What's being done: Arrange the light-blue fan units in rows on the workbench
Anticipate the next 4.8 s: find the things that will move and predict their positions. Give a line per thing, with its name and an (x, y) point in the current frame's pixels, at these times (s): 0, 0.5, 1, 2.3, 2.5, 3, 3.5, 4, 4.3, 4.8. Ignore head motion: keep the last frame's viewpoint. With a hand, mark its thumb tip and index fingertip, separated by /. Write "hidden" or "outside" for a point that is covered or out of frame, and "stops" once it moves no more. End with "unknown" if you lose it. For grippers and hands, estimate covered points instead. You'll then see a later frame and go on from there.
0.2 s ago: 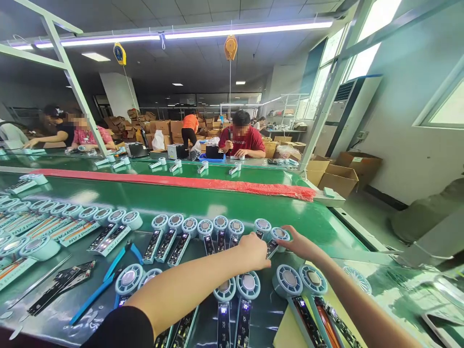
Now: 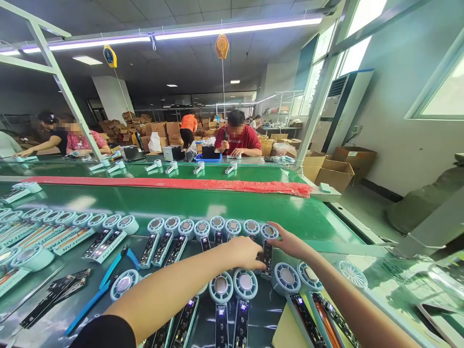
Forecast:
black fan circuit board: (339, 321) (339, 321) (339, 321) (339, 321) (339, 321) (339, 321) (339, 321) (348, 332) (331, 322) (325, 313)
left hand: (267, 268)/(258, 255) (261, 250)/(262, 220) (261, 250)/(263, 221) (255, 248)/(256, 221) (256, 247)/(255, 220) (256, 245)/(255, 221) outside/(305, 320) outside outside outside/(346, 343)
right hand: (269, 241)/(269, 224) (269, 254)/(270, 223) (269, 253)/(269, 222) (268, 247)/(268, 223) (268, 247)/(268, 223) (267, 247)/(266, 223) (333, 285)/(326, 290) (333, 297)/(330, 302) (331, 296)/(327, 300) (326, 291)/(324, 297)

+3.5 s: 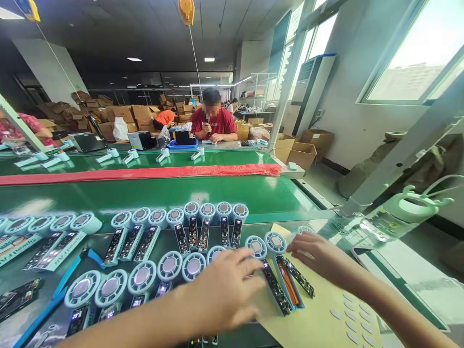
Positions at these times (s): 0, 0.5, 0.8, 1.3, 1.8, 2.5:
black fan circuit board: (296, 276) (300, 284) (288, 279) (284, 273) (280, 269) (276, 266)
left hand: (260, 312)/(265, 284) outside/(309, 320) outside/(302, 309) (301, 324)/(298, 293) (297, 319)/(293, 290) (286, 306)/(291, 288)
right hand: (290, 249)/(286, 254) (290, 259)/(289, 263) (289, 258)/(287, 262) (285, 255)/(284, 261) (280, 251)/(272, 233) (279, 253)/(277, 235)

